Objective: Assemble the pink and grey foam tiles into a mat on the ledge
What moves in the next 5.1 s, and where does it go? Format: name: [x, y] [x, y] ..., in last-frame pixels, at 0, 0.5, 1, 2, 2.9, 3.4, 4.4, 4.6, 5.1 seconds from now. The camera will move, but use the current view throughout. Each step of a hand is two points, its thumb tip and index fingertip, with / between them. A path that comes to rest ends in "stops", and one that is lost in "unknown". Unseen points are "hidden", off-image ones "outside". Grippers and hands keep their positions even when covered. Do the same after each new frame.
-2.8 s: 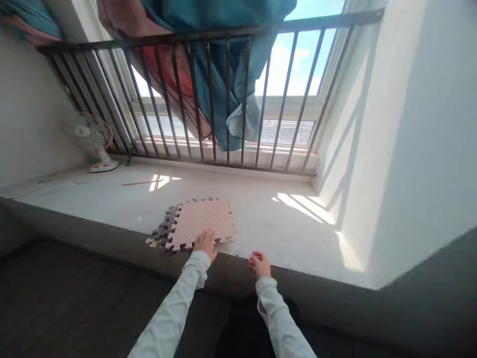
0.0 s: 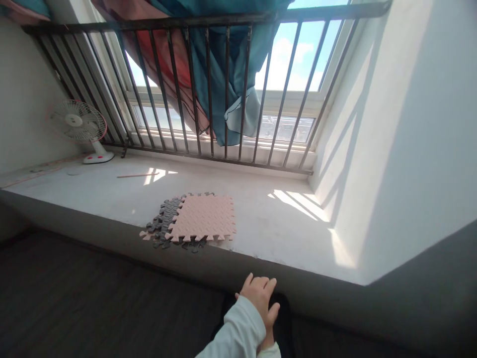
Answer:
pink foam tile: [203, 218] [205, 215] [205, 216] [300, 237] [310, 241] stops
grey foam tile: [167, 219] [167, 219] [167, 219] [167, 219] [167, 219] [167, 219] [190, 215] [190, 215] [183, 214]
left hand: [273, 302]/[271, 276] [195, 242]/[194, 224] [192, 234]/[198, 227] [278, 262]/[288, 246] [297, 270]/[298, 253] [298, 271]/[298, 254] [207, 233]/[200, 221] [206, 236]/[201, 221] [195, 233]/[192, 219]
right hand: [234, 298]/[236, 288] [224, 233]/[229, 225] [225, 232]/[228, 225] [333, 260]/[337, 256] [334, 270]/[337, 270] [324, 266]/[330, 261] [322, 261]/[327, 263] stops

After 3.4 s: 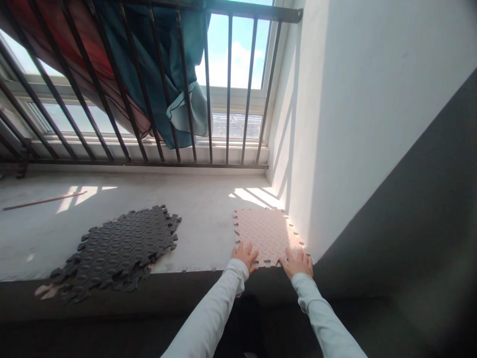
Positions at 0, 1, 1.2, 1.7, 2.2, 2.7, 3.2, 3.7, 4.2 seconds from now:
grey foam tile: [125, 246] [123, 242] [124, 242] [113, 242] [110, 242] [109, 241] [107, 242] [90, 236] [90, 234]
left hand: [258, 271]/[258, 251] [153, 258]/[143, 244] [152, 262]/[144, 245] [136, 262]/[132, 245] [127, 261]/[133, 245] [140, 260]/[136, 242] [153, 255]/[145, 240] [119, 257]/[112, 244] [128, 252]/[116, 239]

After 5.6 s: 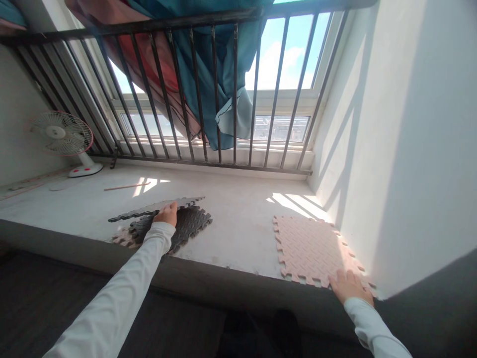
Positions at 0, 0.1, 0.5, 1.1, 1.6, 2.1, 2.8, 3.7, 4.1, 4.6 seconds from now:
grey foam tile: [158, 208] [157, 204] [131, 202] [218, 213] [245, 237] stops
left hand: [174, 210]/[175, 205] [167, 210]/[171, 209] [129, 197]/[130, 196] [236, 230]/[246, 219] [276, 264]/[280, 256] [276, 271]/[281, 259] [279, 267]/[282, 258] [281, 282]/[284, 262] stops
right hand: [331, 274]/[335, 273] [331, 274]/[336, 273] [333, 273]/[336, 273] [332, 274]/[336, 272] [331, 276]/[336, 272] [332, 276]/[337, 271] [331, 276]/[337, 271] [332, 276]/[337, 272] [331, 277]/[337, 272] [289, 265]/[285, 254]

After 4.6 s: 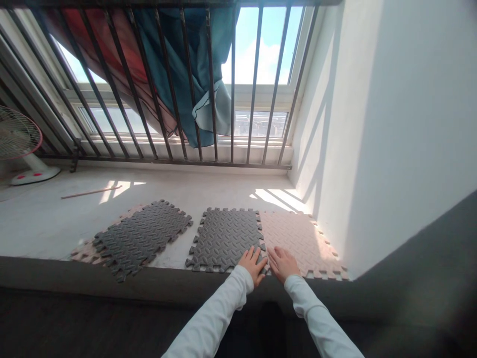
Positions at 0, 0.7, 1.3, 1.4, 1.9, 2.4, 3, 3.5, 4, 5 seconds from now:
right hand: [271, 260]/[267, 249] [267, 250]/[263, 237] [263, 238]/[259, 226] [263, 238]/[259, 227] [264, 240]/[259, 228] [262, 239]/[259, 227] [260, 230]/[258, 219] [259, 223]/[257, 212] [258, 226]/[257, 223] [253, 255]/[254, 243]

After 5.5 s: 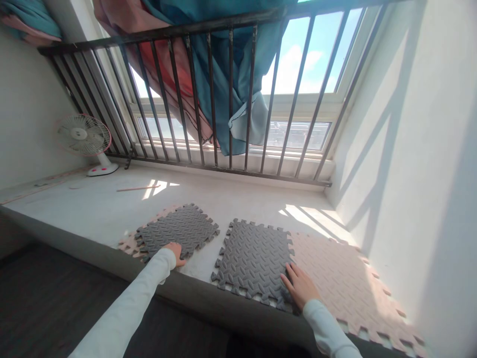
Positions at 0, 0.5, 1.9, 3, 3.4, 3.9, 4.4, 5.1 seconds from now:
grey foam tile: [177, 232] [176, 230] [270, 207] [263, 209] stops
left hand: [183, 261]/[179, 248] [182, 262]/[188, 244] [262, 219]/[272, 215] [240, 223]/[239, 216] [238, 223]/[237, 216] [244, 229]/[242, 220] [256, 233]/[256, 223] [257, 232]/[253, 222]

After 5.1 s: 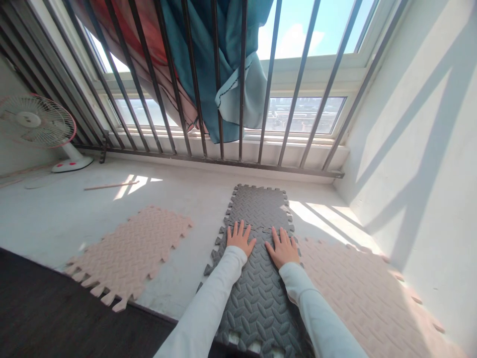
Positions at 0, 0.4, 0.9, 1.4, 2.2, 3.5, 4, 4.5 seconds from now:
pink foam tile: [133, 251] [133, 251] [133, 251] [133, 251] [133, 251] [71, 305] outside [351, 339]
left hand: [254, 238]/[249, 225] [246, 237]/[241, 224] [248, 237]/[250, 227] [263, 241]/[257, 227] [221, 243]/[222, 228] [85, 315]/[94, 300] outside outside
right hand: [267, 241]/[274, 229] [274, 243]/[284, 233] [274, 244]/[279, 232] [267, 244]/[274, 230] [278, 241]/[285, 226] unknown

